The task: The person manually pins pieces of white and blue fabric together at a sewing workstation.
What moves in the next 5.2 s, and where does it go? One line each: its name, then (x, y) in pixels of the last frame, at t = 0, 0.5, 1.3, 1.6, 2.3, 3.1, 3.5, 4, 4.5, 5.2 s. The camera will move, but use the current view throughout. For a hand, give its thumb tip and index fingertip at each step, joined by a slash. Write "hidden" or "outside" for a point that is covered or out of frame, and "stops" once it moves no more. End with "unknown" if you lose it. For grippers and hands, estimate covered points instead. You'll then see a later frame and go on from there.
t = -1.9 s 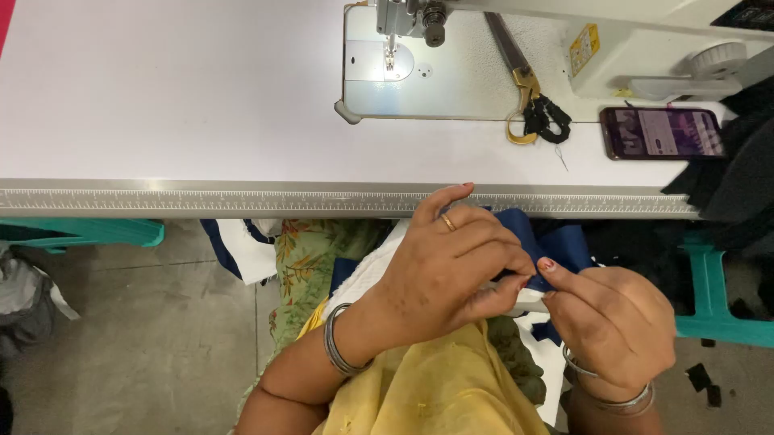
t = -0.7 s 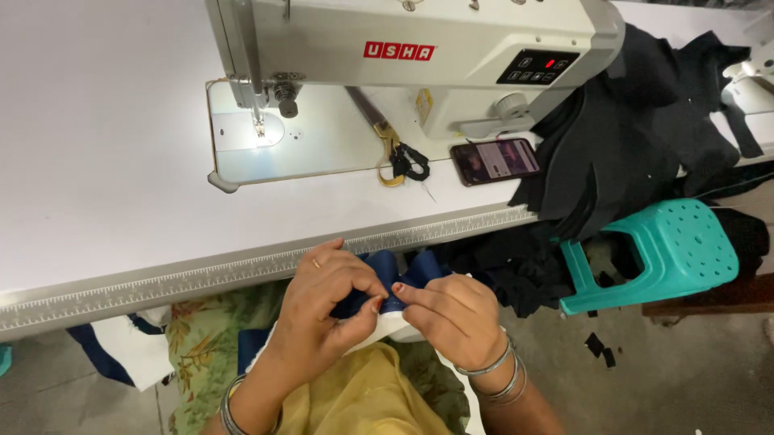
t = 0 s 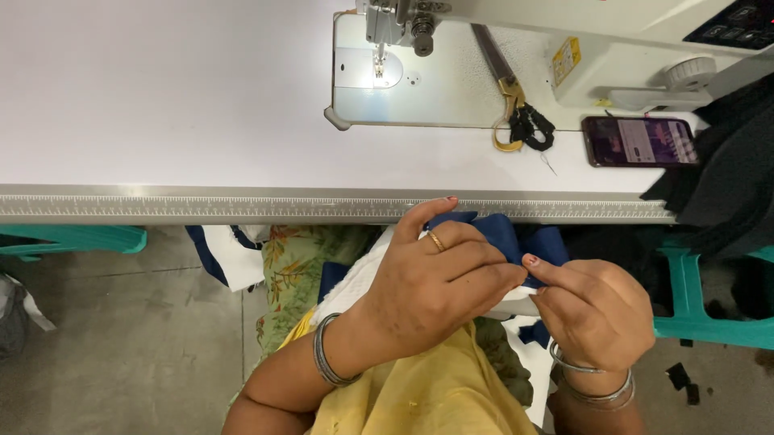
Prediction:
white and navy blue layered fabric piece: (508, 251) (505, 279) (488, 289) (465, 287) (471, 277) (489, 279) (486, 260) (492, 293) (490, 292) (485, 293)
left hand: (506, 283)/(515, 276) (499, 274)/(497, 265) (477, 276)/(469, 279) (435, 283)/(427, 292) (471, 243)/(470, 246) (482, 272)/(494, 272) (472, 271)/(501, 275) (485, 276)/(489, 268) (481, 264)/(480, 260) (471, 273)/(472, 266)
right hand: (521, 275)/(549, 283) (515, 282)/(542, 287) (492, 286)/(512, 288) (498, 286)/(512, 291) (542, 263)/(532, 262) (538, 269)/(542, 258) (537, 271)/(540, 254) (539, 273)/(540, 260) (535, 272)/(538, 262) (529, 272)/(530, 263)

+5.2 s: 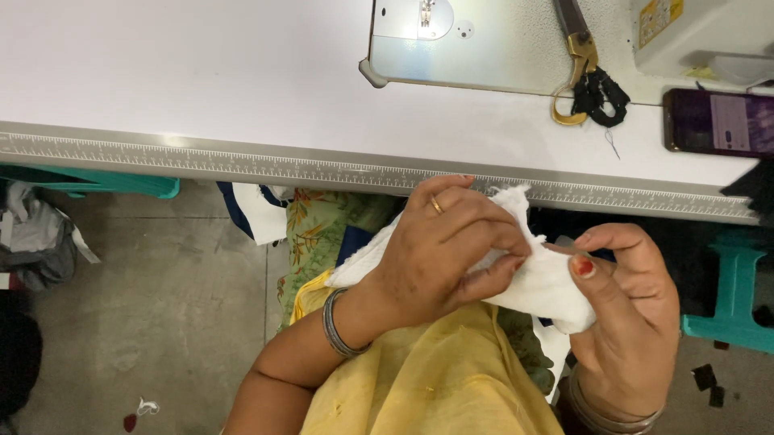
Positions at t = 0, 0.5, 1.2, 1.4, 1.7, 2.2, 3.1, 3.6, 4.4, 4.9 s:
white and navy blue layered fabric piece: (530, 280) (523, 282) (495, 251) (500, 278) (489, 270) (462, 263) (492, 282) (503, 281) (468, 275) (478, 266)
left hand: (517, 257)/(520, 250) (505, 254)/(521, 244) (515, 287)/(497, 233) (507, 253)/(504, 246) (485, 230)/(490, 224) (301, 140)/(280, 96) (465, 284)/(489, 289) (504, 326)/(473, 302) (446, 268)/(447, 253) (472, 310)/(471, 282)
right hand: (584, 261)/(586, 250) (571, 259)/(576, 241) (578, 258)/(581, 249) (573, 263)/(572, 249) (529, 286)/(528, 277) (562, 276)/(559, 250) (529, 274)/(546, 270) (539, 310)/(540, 320) (509, 302)/(499, 305) (497, 296)/(497, 304)

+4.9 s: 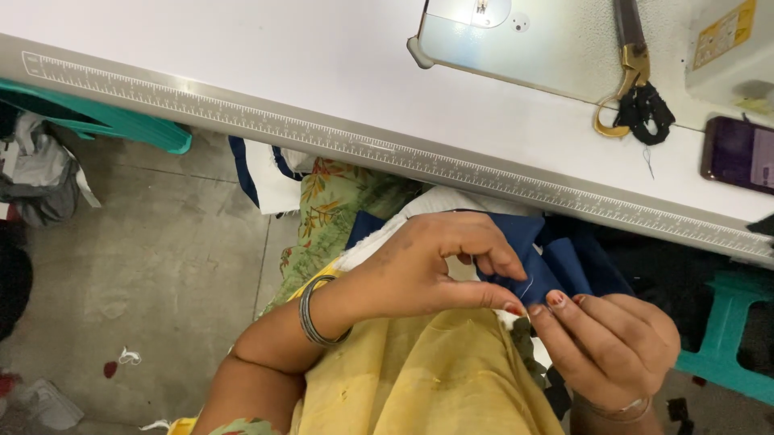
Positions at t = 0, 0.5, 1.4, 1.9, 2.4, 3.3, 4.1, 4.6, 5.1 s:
white and navy blue layered fabric piece: (520, 266) (505, 288) (568, 281) (615, 275) (620, 276) (583, 292) (460, 229) (593, 254) (534, 255)
left hand: (512, 309)/(513, 281) (507, 265)/(511, 268) (550, 270)/(559, 252) (597, 306)/(615, 295) (612, 301)/(648, 295) (577, 264)/(581, 268) (375, 142)/(380, 142) unknown
right hand: (532, 299)/(533, 307) (548, 278)/(550, 295) (674, 277)/(701, 273) (689, 288)/(722, 286) (672, 295)/(718, 294) (647, 282)/(683, 284) (648, 297)/(666, 296) (592, 341)/(577, 285) (644, 267)/(664, 259)

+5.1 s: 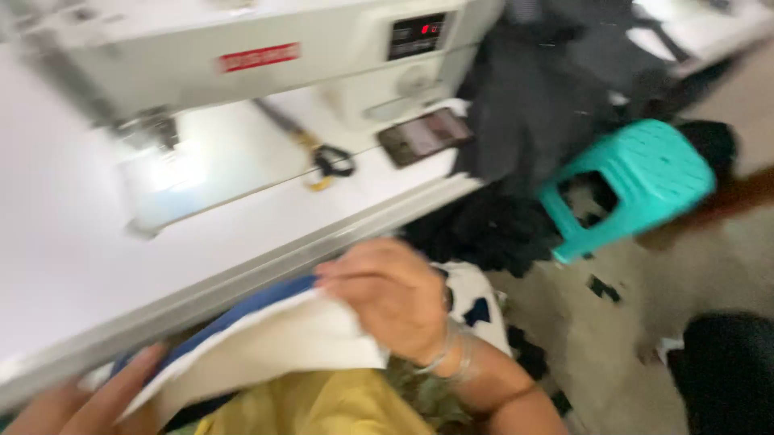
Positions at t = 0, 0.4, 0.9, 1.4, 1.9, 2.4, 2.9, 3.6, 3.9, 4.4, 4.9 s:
white and navy blue layered fabric piece: (260, 341) (256, 318) (261, 327) (266, 309) (259, 304) (252, 314) (249, 314) (264, 337) (257, 313) (260, 338) (278, 309)
left hand: (142, 382)/(144, 368) (192, 337)/(182, 338) (260, 357)/(267, 343) (293, 350)/(294, 334) (296, 328)/(289, 333) (275, 350)/(286, 327) (280, 341)/(278, 333) (291, 366)/(267, 336) (285, 353)/(273, 347) (239, 367)/(238, 380) (313, 360)/(268, 331)
right hand: (334, 293)/(329, 285) (362, 283)/(371, 304) (332, 328)/(340, 323) (346, 314)/(353, 322) (327, 311)/(336, 325) (316, 312)/(324, 322) (316, 315)/(321, 326) (318, 312)/(320, 322) (306, 323)/(304, 329) (288, 331)/(289, 331) (333, 284)/(308, 266)

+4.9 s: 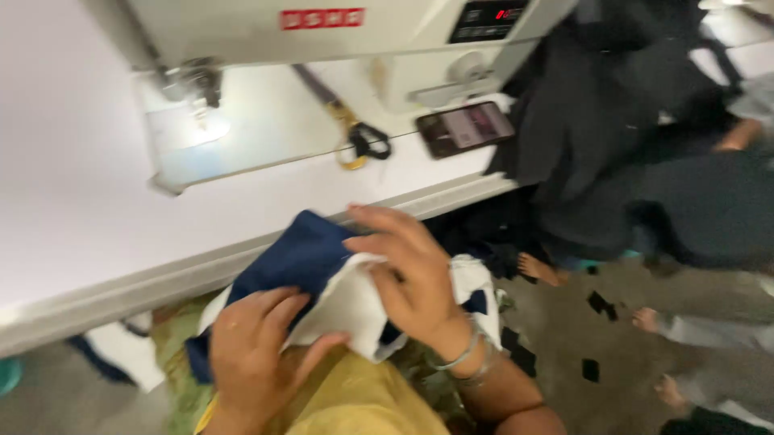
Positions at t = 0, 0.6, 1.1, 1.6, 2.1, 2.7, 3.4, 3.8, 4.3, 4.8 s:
white and navy blue layered fabric piece: (314, 278) (315, 300) (326, 298) (310, 317) (336, 327) (310, 304) (299, 299) (272, 320) (233, 324) (257, 377)
left hand: (339, 331)/(300, 298) (290, 303)/(281, 294) (330, 310)/(308, 285) (236, 288)/(229, 276) (333, 304)/(323, 298) (299, 324)/(299, 325) (241, 324)/(238, 321) (252, 348)/(257, 329) (105, 343)/(119, 314) unknown
right hand: (374, 260)/(355, 239) (377, 243)/(373, 230) (372, 256)/(378, 238) (373, 266)/(379, 244) (367, 276)/(377, 253) (334, 285)/(328, 264) (354, 266)/(344, 243) (302, 353)/(311, 330) (359, 316)/(361, 295) (318, 332)/(305, 322)

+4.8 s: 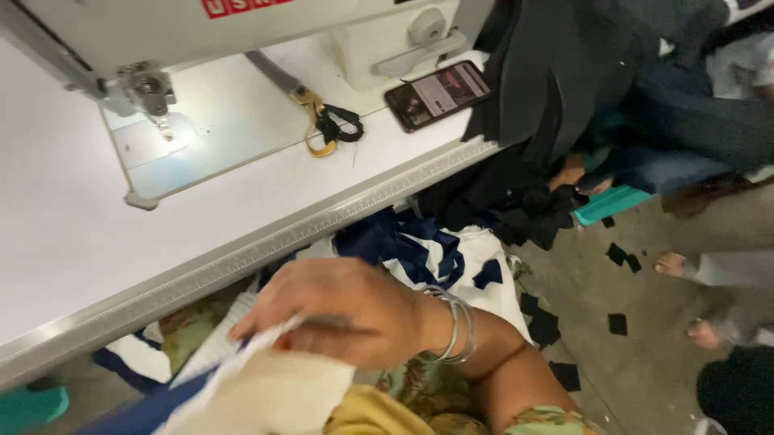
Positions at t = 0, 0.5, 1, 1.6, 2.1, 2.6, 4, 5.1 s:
white and navy blue layered fabric piece: (236, 393) (254, 314) (283, 328) (296, 332) (190, 335) (216, 328) (211, 336) (276, 306)
right hand: (296, 338)/(282, 329) (379, 228)/(371, 222) (356, 255)/(352, 236) (364, 242)/(354, 234) (347, 257)/(348, 232) (352, 268)/(346, 242) (336, 272)/(326, 244) (330, 282)/(322, 250)

